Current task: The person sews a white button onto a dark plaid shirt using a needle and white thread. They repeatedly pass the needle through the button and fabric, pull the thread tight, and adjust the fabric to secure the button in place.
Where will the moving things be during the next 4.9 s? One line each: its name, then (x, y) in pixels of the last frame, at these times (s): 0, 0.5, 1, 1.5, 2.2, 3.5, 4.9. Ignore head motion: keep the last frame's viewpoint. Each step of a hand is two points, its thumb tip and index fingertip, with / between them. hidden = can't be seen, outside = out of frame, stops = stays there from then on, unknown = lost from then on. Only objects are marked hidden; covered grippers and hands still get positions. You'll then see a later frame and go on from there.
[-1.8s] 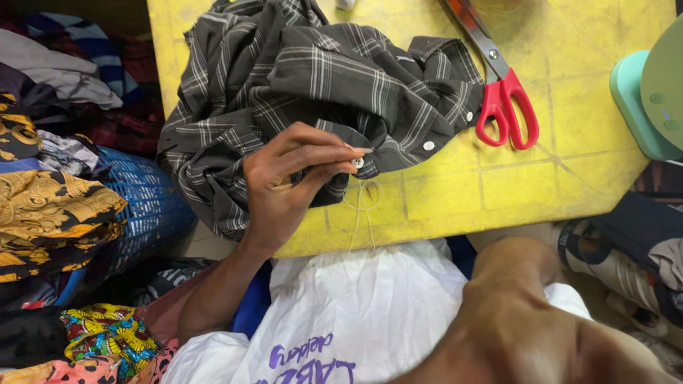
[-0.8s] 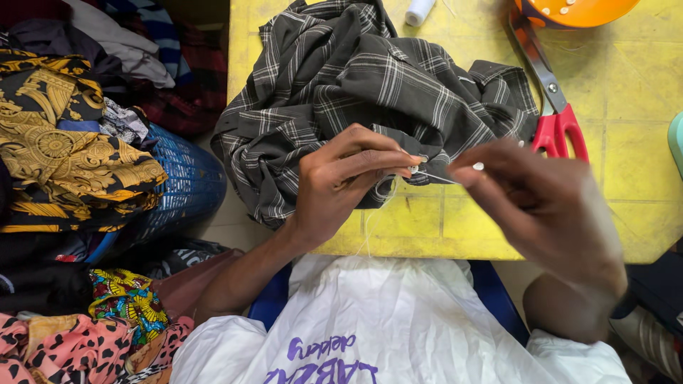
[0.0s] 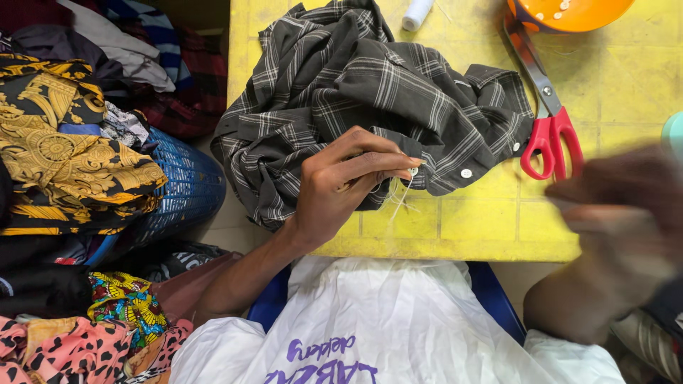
small white button: (413, 171) (416, 171) (412, 171) (409, 166) (407, 166) (400, 163) (413, 168)
needle with white thread: (401, 197) (398, 196) (503, 221) (392, 202) (412, 193) (415, 215) (404, 213)
left hand: (399, 171)/(415, 155) (400, 176)/(416, 154) (400, 174)/(413, 158) (396, 171)/(409, 151) (393, 172)/(407, 154) (390, 164)/(399, 149) (410, 190)/(407, 159)
right hand: (478, 228)/(483, 190) (401, 191)/(413, 182) (564, 249)/(543, 243) (458, 268)/(470, 236) (450, 174)/(446, 163) (473, 208)/(474, 212) (425, 173)/(420, 180)

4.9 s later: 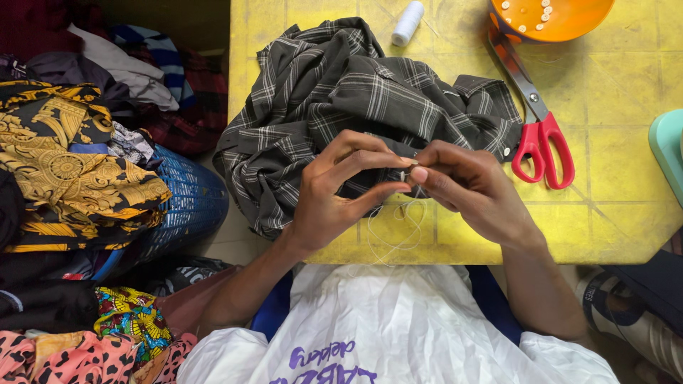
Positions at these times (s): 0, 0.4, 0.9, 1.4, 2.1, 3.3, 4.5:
small white button: (407, 171) (405, 174) (408, 173) (412, 172) (420, 177) hidden hidden
left hand: (404, 192)/(400, 162) (398, 183)/(396, 164) (406, 189)/(409, 173) (401, 179)/(395, 146) (412, 181)/(416, 154) (408, 191)/(418, 170) (417, 206)/(410, 166)
right hand: (420, 175)/(415, 182) (417, 184)/(417, 183) (427, 190)/(424, 186) (441, 177)/(442, 178) (442, 165)/(436, 171) (444, 197)/(440, 205) (459, 181)/(448, 179)

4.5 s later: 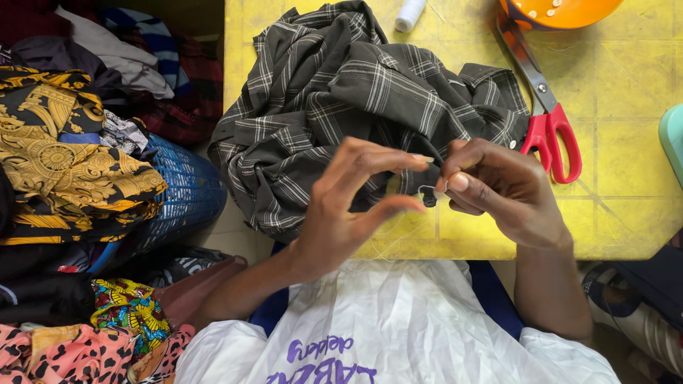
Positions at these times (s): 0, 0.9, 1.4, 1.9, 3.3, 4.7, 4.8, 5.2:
needle with white thread: (411, 224) (412, 213) (425, 175) (453, 166) (442, 169) (387, 213) (387, 213) (381, 209)
left hand: (418, 206)/(411, 166) (416, 191)/(411, 156) (406, 195)/(415, 182) (408, 189)/(423, 174) (378, 190)/(395, 180) (360, 150)/(358, 147) stops
right hand: (460, 181)/(449, 179) (451, 173)/(442, 168) (438, 160)/(441, 156) (479, 139)/(477, 138) (464, 164)/(470, 150) (442, 206)/(444, 167) (409, 219)/(416, 163) (433, 232)/(428, 217)

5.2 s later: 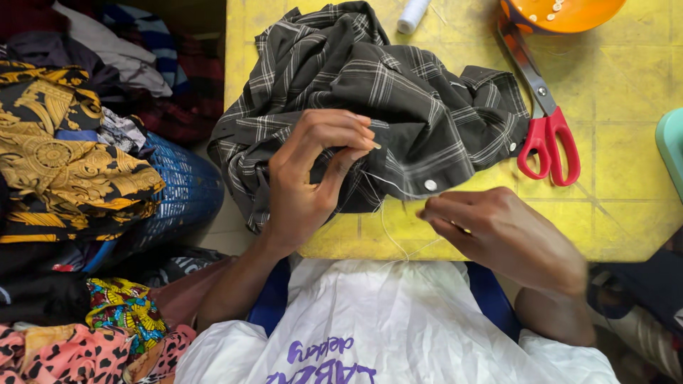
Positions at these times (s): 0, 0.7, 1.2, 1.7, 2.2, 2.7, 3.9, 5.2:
needle with white thread: (384, 208) (385, 209) (386, 199) (384, 212) (395, 220) (396, 224) (392, 214) (391, 213)
left hand: (368, 147)/(362, 143) (372, 149)/(369, 141) (370, 146)/(371, 137) (371, 143)/(373, 134) (398, 181)/(408, 169) (407, 200)/(412, 175) (393, 169)/(401, 151) (404, 175)/(403, 159)
right hand: (436, 231)/(431, 216) (402, 212)/(400, 194) (407, 205)/(405, 194) (402, 203)/(411, 168) (427, 183)/(427, 163) (434, 190)/(429, 174) (452, 217)/(429, 169) (430, 185)/(425, 186)

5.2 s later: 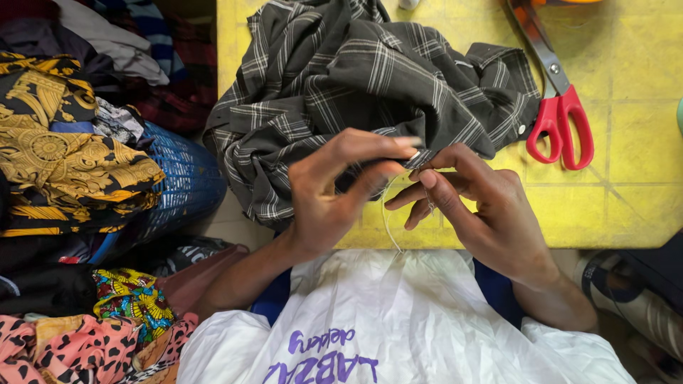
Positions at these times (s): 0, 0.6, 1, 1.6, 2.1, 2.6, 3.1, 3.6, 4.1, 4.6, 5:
small white button: hidden hidden (406, 166) (426, 152) (407, 158) (411, 165) (407, 169) (400, 167) stops
needle with white thread: (387, 208) (387, 211) (388, 211) (390, 214) (385, 205) (386, 205) (383, 211) (388, 210) (437, 182) (419, 178) (398, 184)
left hand: (399, 170)/(397, 153) (405, 177)/(393, 141) (404, 175)/(350, 81) (406, 185)/(392, 128) (400, 171)/(405, 144) (398, 176)/(412, 149) (413, 183)/(416, 146) (411, 184)/(412, 156) (397, 178)/(396, 156) stops
right hand: (426, 179)/(421, 180) (426, 185)/(420, 182) (425, 185)/(416, 172) (423, 172)/(428, 156) (426, 182)/(436, 161) (416, 179)/(423, 163) (466, 169)/(466, 159) (471, 165)/(472, 160) (512, 185)/(537, 172) (454, 192)/(458, 176) (454, 197)/(452, 171)

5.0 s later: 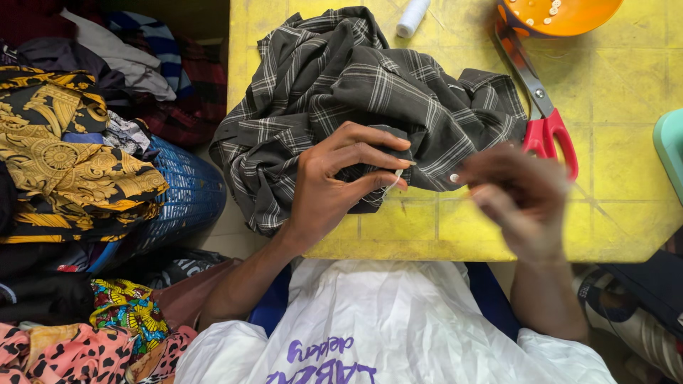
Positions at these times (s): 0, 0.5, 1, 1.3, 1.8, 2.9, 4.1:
small white button: (398, 173) (403, 175) (396, 172) (404, 181) (406, 181) (391, 167) (387, 163)
needle with white thread: (400, 188) (398, 194) (427, 230) (404, 190) (413, 187) (403, 214) (420, 230)
left hand: (402, 182)/(403, 163) (402, 182)/(404, 165) (401, 181)/(399, 161) (403, 186)/(405, 170) (406, 187)/(406, 169) (397, 174)/(391, 158) (392, 171)/(388, 153)
right hand: (455, 201)/(454, 176) (405, 196)/(415, 177) (488, 336)/(455, 295) (399, 241)/(422, 202) (419, 191)/(424, 182) (459, 349)/(439, 326) outside/(520, 367)

